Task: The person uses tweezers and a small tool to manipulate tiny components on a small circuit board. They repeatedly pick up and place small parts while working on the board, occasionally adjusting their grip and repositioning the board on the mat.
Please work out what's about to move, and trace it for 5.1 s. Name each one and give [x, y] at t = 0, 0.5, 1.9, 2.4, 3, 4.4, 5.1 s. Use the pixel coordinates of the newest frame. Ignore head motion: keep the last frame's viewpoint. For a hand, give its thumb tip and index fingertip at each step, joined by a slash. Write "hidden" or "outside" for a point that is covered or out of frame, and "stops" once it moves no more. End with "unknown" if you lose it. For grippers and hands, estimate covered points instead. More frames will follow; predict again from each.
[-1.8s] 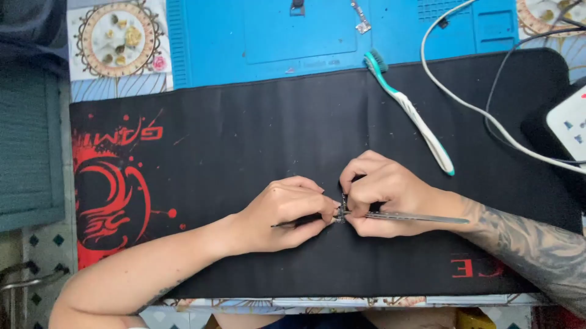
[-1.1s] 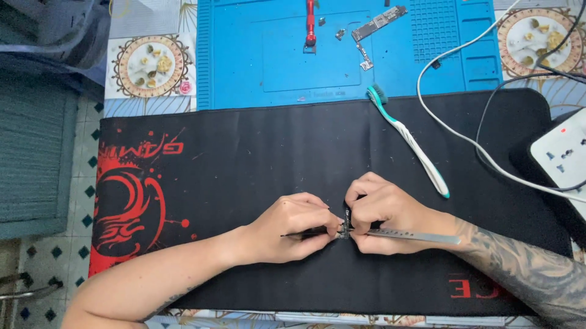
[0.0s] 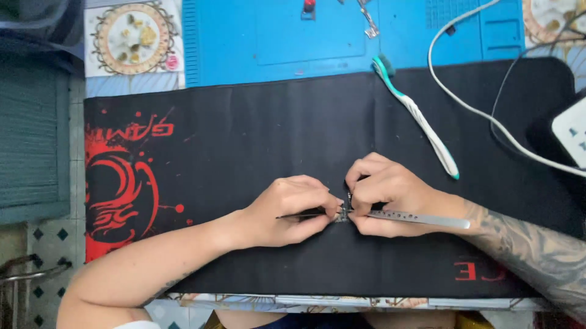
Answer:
small phone circuit board: [341, 216] [344, 215] [321, 220] [321, 220] [344, 219] [342, 214] [348, 214]
silver perforated metal tweezers: [412, 218] [415, 223] [419, 207] [416, 210] [410, 208] [416, 197] [414, 208]
thin black precision tool: [306, 214] [307, 213] hidden hidden [289, 244] [300, 204] [298, 224]
left hand: [331, 211]/[334, 217] [333, 211]/[336, 217] outside outside [332, 232]/[346, 239] [334, 215]/[336, 209] [342, 226]/[347, 222]
right hand: [352, 211]/[368, 223] [350, 215]/[372, 223] [352, 204]/[365, 207] [349, 204]/[361, 207] [352, 203]/[354, 203] [358, 186]/[366, 193] [359, 207]/[374, 213]

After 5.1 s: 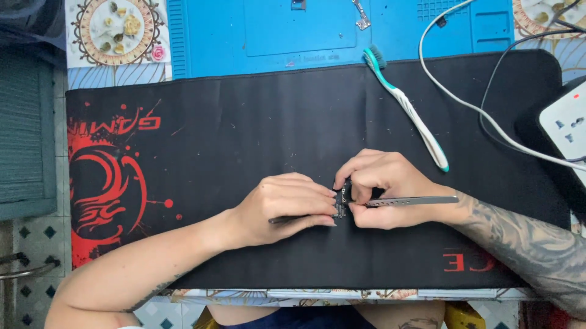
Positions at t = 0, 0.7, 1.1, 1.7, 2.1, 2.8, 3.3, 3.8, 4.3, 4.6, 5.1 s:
small phone circuit board: [340, 208] [341, 208] [342, 208] [341, 208] [341, 208] [342, 208] [341, 208] [341, 208] [340, 207] [340, 206] [328, 215]
thin black precision tool: [289, 218] [294, 220] [295, 220] [294, 220] [294, 219] [295, 219] [295, 216] [294, 216] [294, 215] [294, 215] [286, 197]
left hand: [333, 220]/[339, 216] [333, 222]/[341, 219] [334, 222]/[343, 219] [333, 222]/[341, 219] [334, 221]/[342, 218] [333, 219]/[342, 216] [333, 216]/[340, 213] [331, 217]/[341, 214] [331, 213]/[340, 210] [331, 213]/[340, 212] [321, 204]/[327, 200]
right hand: [350, 201]/[366, 207] [351, 206]/[367, 212] [352, 209]/[369, 214] [352, 208]/[369, 215] [351, 205]/[368, 213] [351, 205]/[368, 212] [351, 208]/[367, 214] [351, 209]/[368, 217] [349, 207]/[367, 216] [349, 207]/[368, 216] [346, 185]/[357, 191]

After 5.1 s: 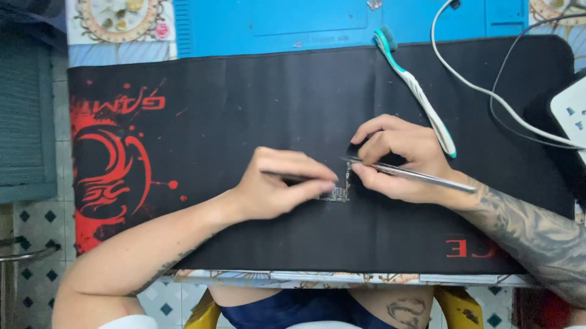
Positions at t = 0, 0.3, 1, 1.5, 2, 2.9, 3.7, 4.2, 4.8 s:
small phone circuit board: [335, 195] [329, 188] [322, 175] [332, 194] [341, 192] [338, 190] [326, 189] stops
silver perforated metal tweezers: [411, 175] [380, 191] [346, 232] [374, 178] [393, 183] [425, 191] [386, 203] [393, 208] [392, 215]
thin black precision tool: [293, 176] [283, 198] [246, 162] [249, 160] [290, 199] [278, 196] [284, 197] stops
left hand: [329, 184]/[334, 180] [318, 204]/[322, 196] [290, 156]/[288, 151] [292, 153]/[290, 148] [326, 187]/[332, 188] [316, 189]/[328, 191] [310, 188]/[318, 196] stops
right hand: [353, 166]/[364, 172] [341, 188]/[340, 184] [326, 221]/[321, 204] [352, 173]/[350, 174] [355, 173]/[345, 168] [365, 181]/[374, 184] [337, 187]/[348, 199] [340, 191]/[352, 204] [342, 193]/[355, 206]

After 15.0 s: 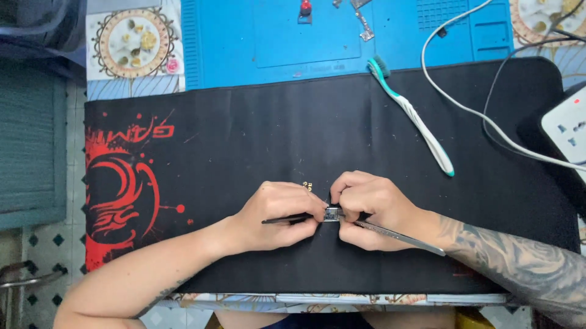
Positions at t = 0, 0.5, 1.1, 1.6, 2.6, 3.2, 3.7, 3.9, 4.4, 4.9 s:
silver perforated metal tweezers: [391, 234] [391, 236] [391, 235] [390, 237] [392, 233] [389, 232] [391, 218] [395, 221] stops
right hand: [342, 216]/[357, 228] [342, 218]/[357, 228] [342, 217]/[357, 230] [343, 216]/[359, 227] [344, 214]/[360, 227] [341, 213]/[354, 227] [338, 210]/[344, 215] [340, 212]/[349, 217] [345, 213]/[356, 223] [343, 213]/[358, 222]

